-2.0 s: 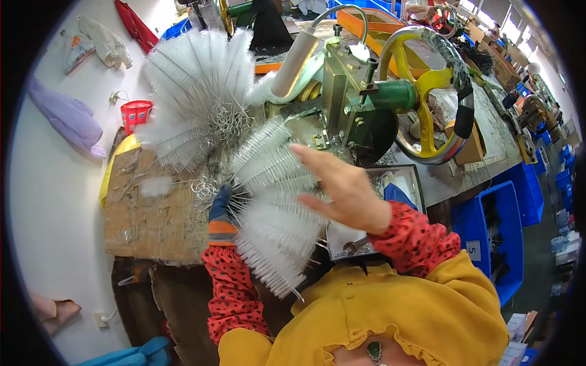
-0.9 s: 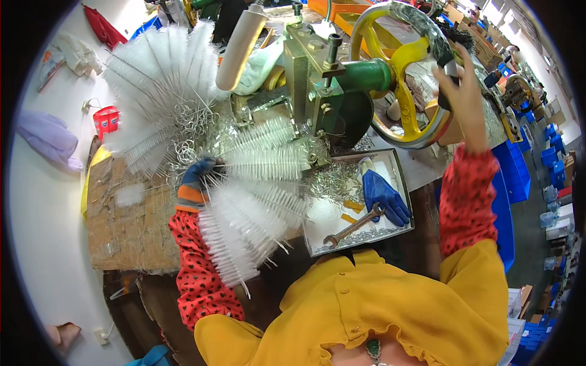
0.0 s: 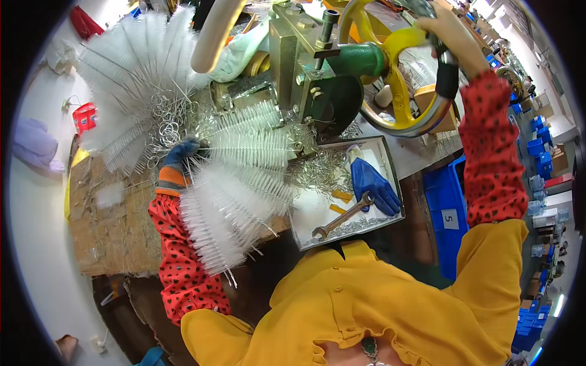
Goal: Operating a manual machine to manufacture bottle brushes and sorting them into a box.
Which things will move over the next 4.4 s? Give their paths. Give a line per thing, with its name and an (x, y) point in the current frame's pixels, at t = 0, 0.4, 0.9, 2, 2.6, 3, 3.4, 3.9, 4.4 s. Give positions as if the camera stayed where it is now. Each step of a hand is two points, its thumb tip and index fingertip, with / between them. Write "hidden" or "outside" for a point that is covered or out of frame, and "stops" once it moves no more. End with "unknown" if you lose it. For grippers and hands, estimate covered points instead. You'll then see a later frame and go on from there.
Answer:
large bunch of white bottle brushes: (236, 176) (234, 174) (227, 164) (229, 149) (226, 155) (220, 149) (224, 147) (227, 149) (218, 151)
left hand: (194, 146)/(201, 141) (187, 146)/(190, 138) (178, 147)/(177, 133) (183, 125)/(182, 115) (179, 132)/(191, 129) (170, 139)/(179, 138) (176, 133)/(187, 132) (172, 140)/(179, 133) (167, 149)/(169, 144)
right hand: (420, 27)/(422, 23) (425, 91)/(439, 81) (418, 22)/(423, 23) (405, 10)/(404, 12) (430, 79)/(439, 72) (423, 23)/(428, 19) (419, 32)/(428, 29) (428, 66)/(435, 59) (421, 87)/(434, 80)

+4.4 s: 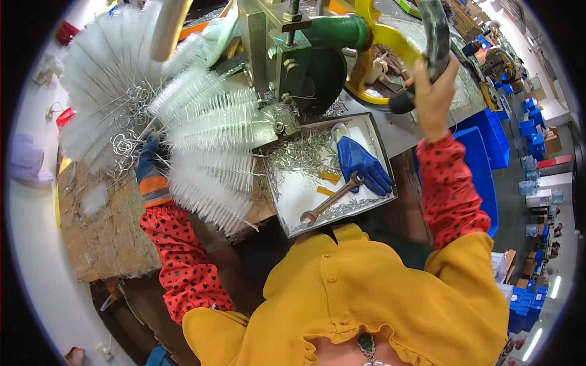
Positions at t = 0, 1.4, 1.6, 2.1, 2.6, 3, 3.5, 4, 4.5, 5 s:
large bunch of white bottle brushes: (203, 135) (216, 125) (217, 120) (213, 121) (210, 119) (212, 109) (218, 107) (209, 113) (214, 108) (216, 106)
left hand: (151, 140)/(153, 135) (170, 123)/(164, 118) (170, 116)/(165, 117) (164, 122)/(166, 110) (158, 135)/(152, 120) (164, 123)/(161, 108) (169, 117)/(170, 105) (168, 136)/(174, 125) (172, 123)/(171, 111) (176, 109)/(171, 111)
right hand: (418, 60)/(431, 53) outside outside (408, 70)/(427, 62) (418, 11)/(433, 3) outside (414, 64)/(434, 58) (422, 14)/(428, 10) (419, 58)/(435, 50) outside

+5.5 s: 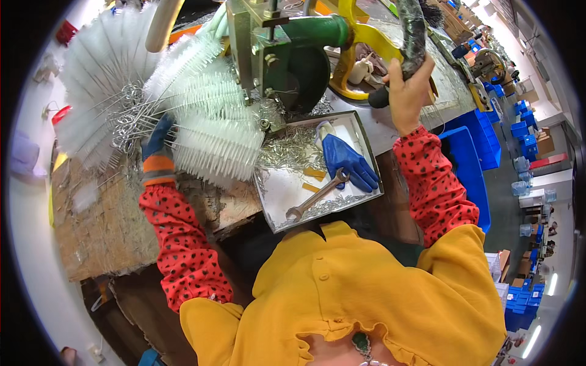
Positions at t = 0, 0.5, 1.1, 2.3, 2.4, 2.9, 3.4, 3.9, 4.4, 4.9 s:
large bunch of white bottle brushes: (203, 108) (205, 107) (201, 111) (202, 109) (201, 109) (196, 105) (193, 108) (195, 103) stops
left hand: (164, 116)/(167, 113) (166, 108)/(159, 109) (157, 115)/(157, 113) (160, 112)/(158, 115) (160, 111)/(165, 113) (156, 131)/(151, 137) (149, 138)/(148, 140) (161, 118)/(152, 122) (166, 110)/(145, 134) (161, 113)/(154, 111)
right hand: (393, 62)/(413, 53) outside (396, 44)/(407, 40) (394, 64)/(413, 61) (392, 64)/(409, 60) outside (396, 15)/(405, 14) (397, 25)/(406, 23) outside (393, 59)/(410, 53)

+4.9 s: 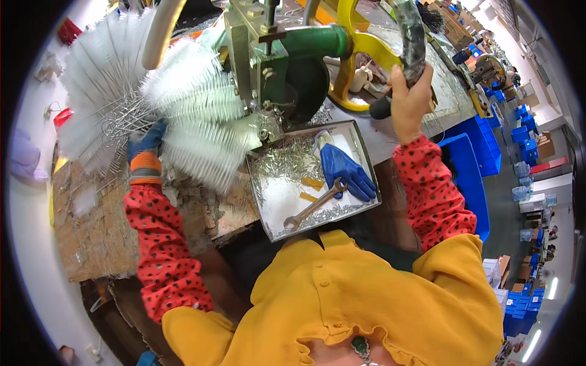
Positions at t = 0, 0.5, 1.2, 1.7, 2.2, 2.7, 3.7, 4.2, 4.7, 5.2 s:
large bunch of white bottle brushes: (194, 110) (192, 117) (194, 101) (192, 98) (189, 93) (195, 110) (200, 111) (199, 109) (183, 100) (184, 91)
left hand: (162, 121)/(155, 118) (163, 133)/(163, 136) (160, 115)/(140, 135) (170, 111)/(168, 121) (161, 118)/(162, 117) (169, 127)/(176, 124) (174, 126)/(180, 122) (170, 122)/(182, 129) (158, 130)/(169, 130) (155, 121)/(155, 126)
right hand: (390, 70)/(408, 63) (382, 82)/(403, 74) outside (389, 66)/(404, 61) (395, 25)/(403, 20) (392, 11)/(408, 11) outside (392, 59)/(404, 51) (387, 2)/(400, 5) outside

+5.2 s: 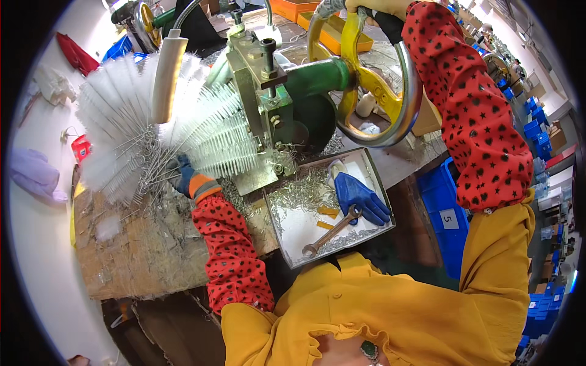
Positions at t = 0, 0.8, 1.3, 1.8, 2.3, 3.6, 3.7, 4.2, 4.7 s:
large bunch of white bottle brushes: (203, 126) (205, 120) (203, 120) (207, 122) (229, 114) (165, 279) (156, 318) outside (224, 356)
left hand: (178, 156)/(178, 160) (176, 140)/(169, 150) (178, 139)/(168, 153) (183, 138)/(170, 148) (230, 166)/(219, 165) (116, 322)/(116, 320) (117, 353)/(117, 354) (206, 365)/(201, 365) (199, 361)/outside
right hand: (356, 9)/(356, 11) (396, 89)/(408, 79) (375, 17)/(372, 23) (400, 94)/(413, 79) (168, 168)/(162, 161) (214, 246)/(190, 234) (241, 249)/(222, 240) (255, 243)/(239, 238) (256, 240)/(240, 236)

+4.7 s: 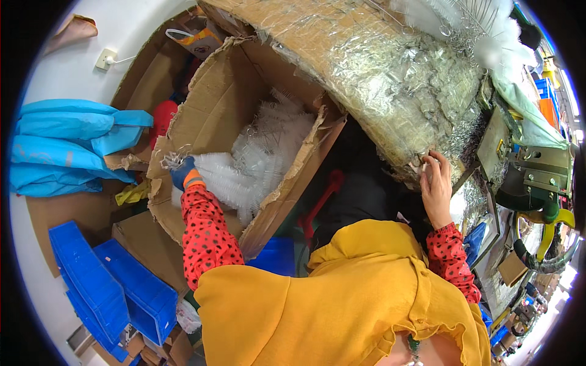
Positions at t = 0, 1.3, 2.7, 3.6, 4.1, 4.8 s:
large bunch of white bottle brushes: (215, 178) hidden hidden hidden hidden (261, 151)
bunch of white bottle brushes: hidden (506, 34) hidden (447, 76) (452, 87) (487, 97)
small bunch of white bottle brushes: hidden hidden hidden (355, 57) (372, 53) (225, 124)
left hand: (190, 158)/(180, 163) (386, 67)/(390, 51) (399, 62)/(398, 44) (379, 110)/(378, 104) (376, 111)/(378, 114) (245, 151)/(237, 147)
right hand: (426, 174)/(428, 157) (466, 34)/(493, 36) unknown

